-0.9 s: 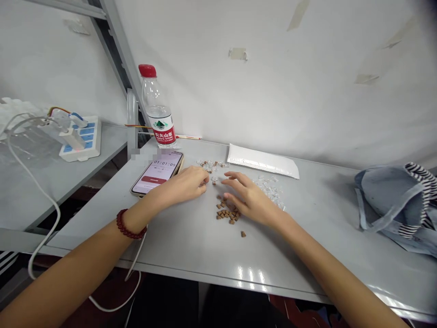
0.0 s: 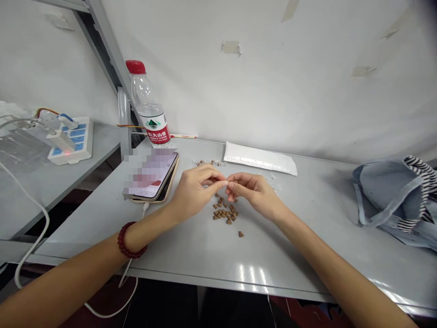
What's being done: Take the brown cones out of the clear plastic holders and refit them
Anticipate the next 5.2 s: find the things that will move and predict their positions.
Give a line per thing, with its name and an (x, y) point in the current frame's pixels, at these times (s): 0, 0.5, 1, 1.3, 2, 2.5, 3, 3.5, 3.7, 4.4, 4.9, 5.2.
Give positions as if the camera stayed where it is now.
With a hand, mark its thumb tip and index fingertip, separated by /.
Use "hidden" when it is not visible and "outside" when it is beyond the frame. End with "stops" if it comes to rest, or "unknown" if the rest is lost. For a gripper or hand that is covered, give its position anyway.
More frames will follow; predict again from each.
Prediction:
clear plastic holder: (226, 182) (247, 173) hidden hidden hidden hidden hidden hidden hidden hidden hidden hidden
clear plastic holder: hidden hidden hidden hidden (229, 185) (247, 172) (251, 174) hidden hidden hidden hidden hidden
left hand: (226, 181)/(226, 182) (234, 200)/(237, 198) (219, 184)/(226, 182) (213, 185)/(215, 179) (226, 186)/(230, 184) (226, 189)/(228, 191) (228, 194)/(234, 193) (219, 182)/(227, 182) (210, 180)/(217, 176) (213, 178)/(215, 176) (226, 185)/(225, 183) (226, 187)/(226, 188)
right hand: (228, 185)/(224, 187) (251, 173)/(245, 171) (250, 175)/(242, 175) (241, 179)/(232, 180) (232, 188)/(225, 189) (250, 169)/(246, 174) (252, 173)/(250, 175) (249, 179)/(243, 181) (250, 191)/(247, 196) (246, 194)/(243, 202) (234, 188)/(227, 183) (236, 190)/(229, 186)

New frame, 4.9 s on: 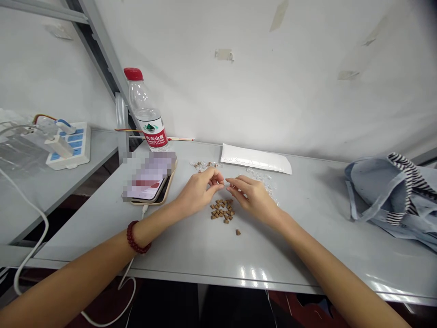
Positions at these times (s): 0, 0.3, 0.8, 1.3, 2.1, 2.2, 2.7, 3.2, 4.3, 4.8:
clear plastic holder: (225, 183) (226, 186) (225, 189) (232, 183) (236, 179) (235, 179) (234, 180) (235, 180) (237, 179) (239, 185)
left hand: (222, 185)/(222, 183) (223, 187)/(222, 188) (217, 194)/(219, 196) (182, 185)/(186, 185) (139, 202)/(138, 188) (140, 202)/(137, 188) (138, 202)/(137, 188) (139, 203)/(137, 187) (124, 222)/(102, 254) (198, 181)/(198, 180)
right hand: (230, 188)/(223, 183) (232, 190)/(225, 186) (233, 192)/(224, 191) (238, 185)/(232, 184) (240, 182)/(234, 180) (240, 182)/(234, 179) (239, 182)/(233, 180) (238, 182)/(233, 180) (240, 181)/(233, 179) (243, 185)/(238, 187)

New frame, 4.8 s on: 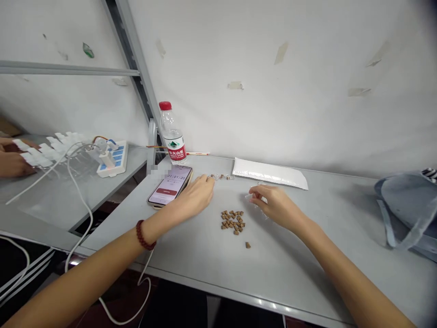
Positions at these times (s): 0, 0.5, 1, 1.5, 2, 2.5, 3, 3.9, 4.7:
clear plastic holder: (249, 196) (257, 190) hidden hidden hidden hidden hidden hidden hidden
clear plastic holder: hidden hidden hidden (225, 190) (236, 205) (252, 195) hidden hidden hidden
left hand: (210, 190)/(210, 189) (215, 186)/(215, 190) (214, 188)/(214, 190) (224, 191)/(225, 193) (233, 207)/(234, 210) (216, 185)/(220, 181) (210, 184)/(215, 183) (234, 198)/(239, 191) (233, 205)/(231, 210)
right hand: (253, 196)/(248, 199) (261, 190)/(257, 194) (265, 189)/(257, 192) (247, 197)/(240, 189) (247, 203)/(239, 209) (258, 195)/(253, 196) (256, 198)/(253, 200) (241, 202)/(236, 197) (249, 198)/(244, 203)

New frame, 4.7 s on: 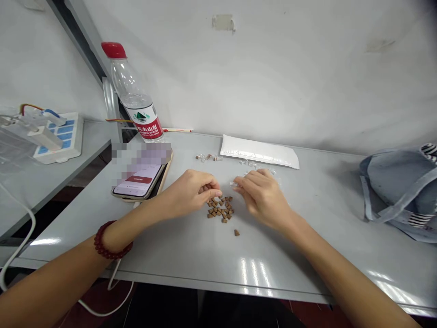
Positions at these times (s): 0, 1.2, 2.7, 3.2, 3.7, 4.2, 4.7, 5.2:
pile of brown cones: (221, 209) (221, 209) (221, 209) (221, 209) (221, 209) (233, 212) (228, 214) (224, 215)
clear plastic holder: (233, 184) (240, 179) hidden hidden hidden hidden hidden hidden
clear plastic holder: hidden hidden (224, 183) (240, 179) (247, 175) hidden hidden hidden
left hand: (221, 193)/(218, 198) (207, 170)/(212, 157) (226, 188)/(225, 182) (217, 192)/(222, 193) (233, 202)/(236, 191) (238, 228)/(242, 225) (230, 220)/(235, 224) (232, 203)/(233, 209)
right hand: (239, 184)/(234, 190) (243, 183)/(241, 183) (230, 188)/(226, 194) (243, 178)/(239, 181) (249, 175)/(248, 176) (248, 180)/(247, 181) (247, 161)/(244, 166) (244, 162)/(241, 164)

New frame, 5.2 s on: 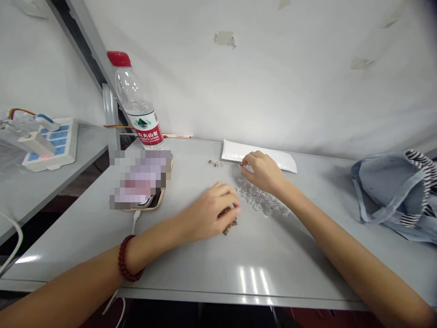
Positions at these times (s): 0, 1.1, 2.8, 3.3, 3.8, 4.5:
smartphone with lit screen: (141, 179) (141, 179) hidden hidden (113, 177) (112, 179)
pile of brown cones: (229, 221) (221, 218) stops
clear plastic holder: (242, 165) (228, 192) (249, 173) (248, 173) (249, 175) (236, 181)
left hand: (238, 209)/(238, 214) (228, 188)/(223, 205) unknown
right hand: (245, 167)/(242, 168) (236, 192)/(228, 196) (253, 173)/(246, 177) (251, 176)/(244, 178) (253, 176)/(244, 179) (244, 179)/(237, 181)

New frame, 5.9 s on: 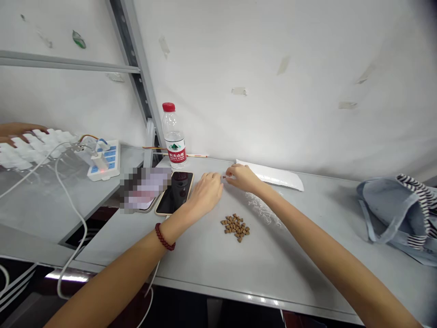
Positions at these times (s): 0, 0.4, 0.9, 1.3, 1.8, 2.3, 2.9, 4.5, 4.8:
clear plastic holder: (224, 177) (243, 199) (265, 194) (258, 200) hidden hidden hidden hidden hidden
clear plastic holder: hidden (234, 182) (234, 182) (234, 182) (233, 182) (237, 197) (241, 197) (259, 196) (261, 198)
left hand: (221, 183)/(221, 181) (243, 195)/(233, 209) (240, 202)/(225, 208) (240, 204)/(224, 213) (242, 205)/(233, 214) (235, 189)/(232, 200) (241, 187)/(236, 202) (130, 204)/(144, 189) (132, 203)/(144, 186)
right hand: (229, 178)/(227, 179) (244, 202)/(241, 202) (266, 194)/(263, 197) (261, 201)/(256, 200) (233, 187)/(233, 185) (240, 200)/(240, 201) (245, 197)/(242, 200) (263, 201)/(262, 201) (264, 201)/(260, 200)

